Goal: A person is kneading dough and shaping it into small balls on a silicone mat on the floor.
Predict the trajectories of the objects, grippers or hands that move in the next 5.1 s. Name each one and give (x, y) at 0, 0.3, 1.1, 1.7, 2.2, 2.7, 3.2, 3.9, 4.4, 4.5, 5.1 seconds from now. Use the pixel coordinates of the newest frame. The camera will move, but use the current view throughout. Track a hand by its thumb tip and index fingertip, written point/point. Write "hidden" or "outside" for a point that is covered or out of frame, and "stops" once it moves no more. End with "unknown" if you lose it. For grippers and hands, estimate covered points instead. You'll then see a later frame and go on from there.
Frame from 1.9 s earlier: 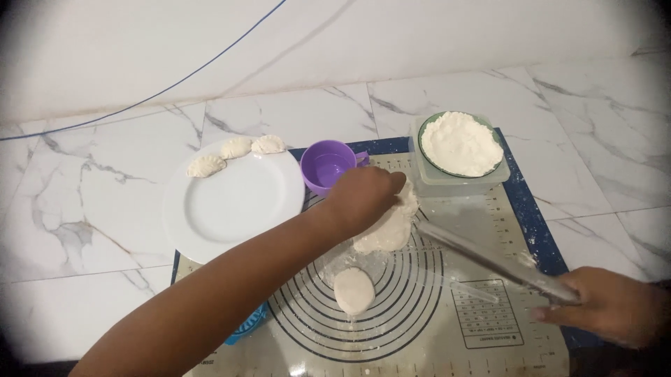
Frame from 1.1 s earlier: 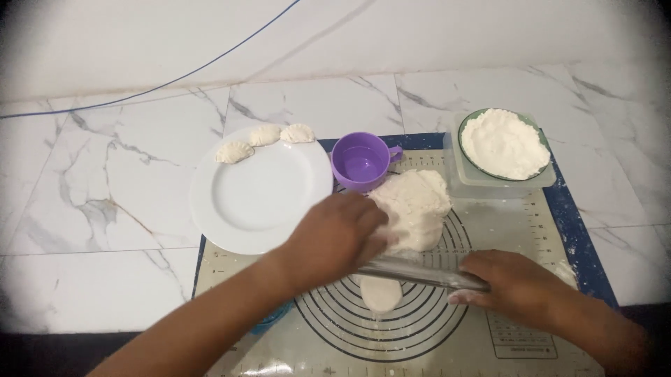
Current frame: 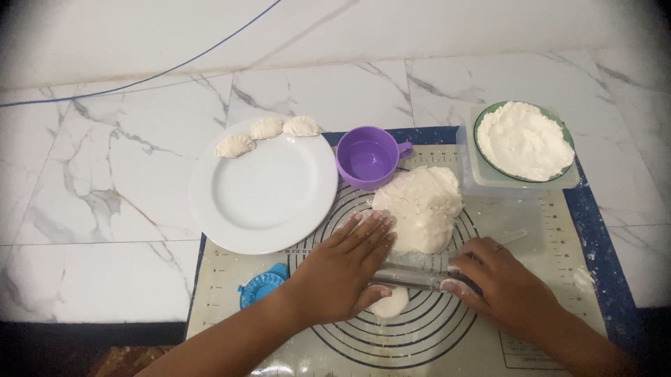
steel rolling pin: (404, 276) (405, 278) (419, 303) (431, 331) (436, 338) (437, 339) (433, 268) (435, 280) (439, 296) (440, 300) (444, 315)
flat dough disc: (389, 299) (390, 296) (389, 287) (386, 297) (389, 301) (393, 290) (393, 290) (392, 287) (392, 284) (392, 288) (395, 290)
left hand: (391, 285)/(389, 234) (390, 292)/(385, 236) (387, 354)/(388, 289) (380, 293)/(379, 266) (380, 299)/(379, 278) (353, 316)/(360, 286) (397, 256)/(388, 233) (391, 270)/(392, 226) (389, 303)/(390, 255) (387, 316)/(390, 265) (383, 328)/(389, 277)
right hand: (451, 283)/(453, 269) (445, 281)/(446, 247) (437, 329)/(443, 280) (451, 340)/(451, 325) (453, 341)/(452, 330) (462, 351)/(448, 326) (452, 281)/(443, 261) (426, 310)/(435, 257) (423, 338)/(433, 286) (446, 313)/(435, 291) (442, 340)/(439, 316)

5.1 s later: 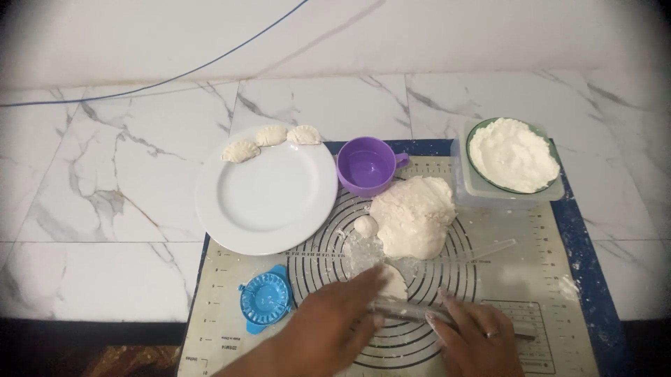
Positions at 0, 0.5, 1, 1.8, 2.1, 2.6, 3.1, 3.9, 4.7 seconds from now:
steel rolling pin: (435, 315) (430, 333) (432, 339) (437, 289) (435, 296) (437, 306) (439, 323) (446, 345) (451, 258)
flat dough disc: (388, 289) (385, 296) (396, 298) (398, 310) (396, 313) (398, 308) (398, 317) (395, 312) (395, 319)
left hand: (376, 325)/(382, 277) (381, 282)/(377, 268) (384, 340)/(402, 291) (395, 275)/(388, 247) (394, 282)/(393, 244) (393, 305)/(393, 258) (393, 345)/(392, 287) outside/(391, 336) (392, 235)/(393, 194)
right hand: (434, 341)/(432, 317) (439, 343)/(437, 336) (442, 350)/(439, 338) (440, 297)/(440, 263) (429, 304)/(438, 256) (419, 339)/(430, 281) (421, 361)/(435, 307) (444, 371)/(442, 343) (463, 271)/(452, 250)

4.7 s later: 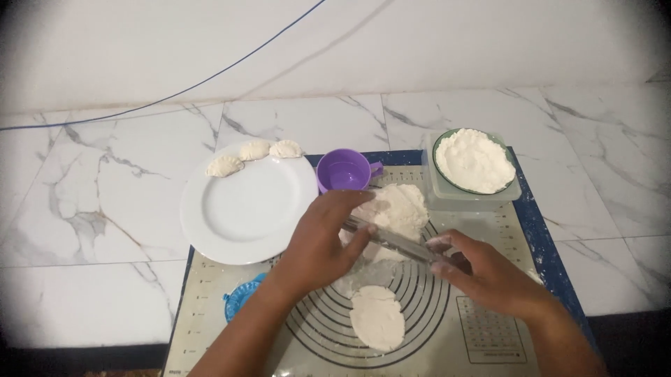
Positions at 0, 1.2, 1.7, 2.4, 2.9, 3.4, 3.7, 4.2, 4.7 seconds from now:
steel rolling pin: (425, 254) (426, 265) (422, 259) (416, 256) (419, 256) (418, 250) (419, 247) (420, 241) (419, 247)
left hand: (369, 232)/(369, 194) (374, 268)/(379, 246) (378, 257)/(378, 244) (362, 233)/(357, 235) (361, 236)/(359, 234) (347, 218)/(346, 217) (355, 227)/(356, 217) (364, 244)/(364, 224) (359, 227)/(354, 231)
right hand: (438, 269)/(429, 250) (440, 271)/(428, 281) (434, 267)/(415, 266) (416, 272)/(405, 252) (419, 268)/(407, 245) (425, 265)/(415, 243) (426, 262)/(415, 240) (434, 259)/(423, 235) (424, 257)/(416, 235)

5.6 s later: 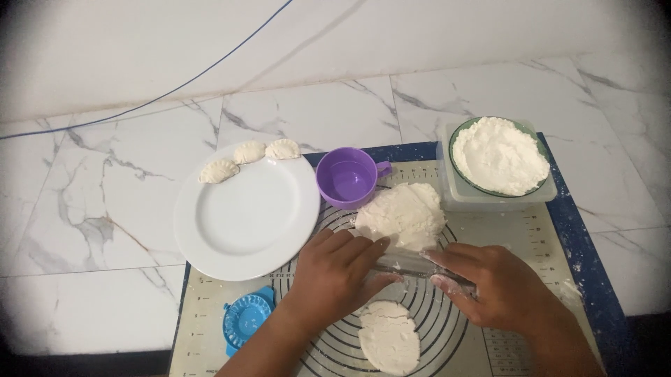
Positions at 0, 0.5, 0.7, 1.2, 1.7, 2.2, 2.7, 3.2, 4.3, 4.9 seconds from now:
steel rolling pin: (440, 268) (440, 268) (438, 263) (437, 266) (442, 253) (444, 260) (443, 252) (444, 254) (447, 252) (447, 261)
left hand: (397, 272)/(385, 241) (390, 265)/(384, 246) (390, 265)/(380, 248) (372, 251)/(366, 252) (373, 263)/(373, 242) (360, 249)/(360, 248) (367, 255)/(368, 243) (382, 270)/(373, 242) (377, 262)/(375, 235) (384, 255)/(374, 256)
right hand: (440, 283)/(427, 258) (437, 282)/(426, 257) (438, 277)/(431, 250) (434, 274)/(424, 255) (445, 264)/(440, 240) (444, 265)/(436, 251) (447, 260)/(440, 241) (445, 266)/(434, 242) (441, 260)/(434, 230) (442, 264)/(422, 243)

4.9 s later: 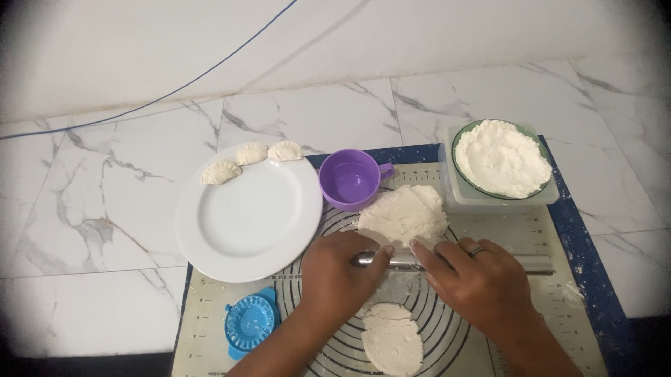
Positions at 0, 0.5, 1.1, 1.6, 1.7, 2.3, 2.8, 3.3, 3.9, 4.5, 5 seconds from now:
steel rolling pin: (448, 261) (449, 252) (466, 243) (470, 240) (470, 240) (470, 242) (447, 259) (432, 272) (454, 308) (453, 311) (457, 327)
left hand: (384, 255)/(375, 255) (352, 230)/(347, 224) (350, 234)/(349, 222) (357, 238)/(352, 232) (362, 241)/(352, 237) (370, 242)/(370, 230) (397, 278)/(389, 245) (398, 269)/(393, 249) (343, 266)/(352, 254) (404, 304)/(395, 259) (397, 341)/(393, 287)
right hand: (442, 264)/(422, 243) (447, 257)/(442, 231) (464, 251)/(463, 224) (467, 249)/(467, 221) (468, 250)/(469, 221) (459, 251)/(458, 224) (436, 267)/(432, 242) (428, 287)/(442, 271) (450, 316)/(452, 285) (447, 323)/(449, 292) (427, 351)/(433, 286)

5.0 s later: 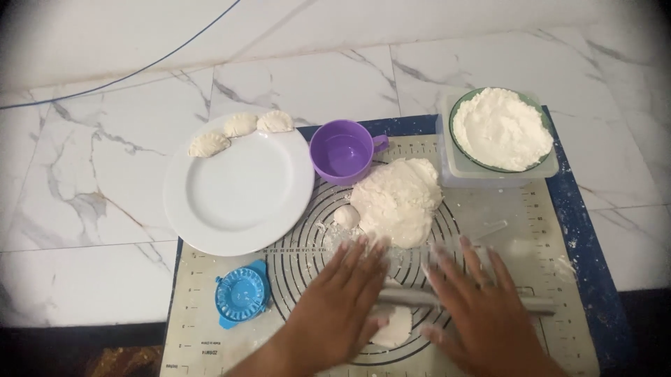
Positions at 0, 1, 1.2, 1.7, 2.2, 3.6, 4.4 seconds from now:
steel rolling pin: (449, 301) (487, 233) (498, 256) (474, 268) (468, 262) stops
blue dumpling mold: (241, 293) (247, 293) (248, 292) (253, 300) (260, 298) (362, 215) (367, 215)
left hand: (389, 315)/(386, 262) (242, 303)/(215, 290) (236, 307)/(217, 292) (241, 307)/(223, 299) (247, 293)/(247, 284) (348, 211)/(350, 192) (351, 211)/(353, 191)
right hand: (420, 325)/(428, 263) (485, 251)/(485, 217) (498, 274)/(493, 244) (479, 285)/(460, 257) (440, 312)/(438, 275) (364, 316)/(371, 285) (386, 335)/(417, 273)

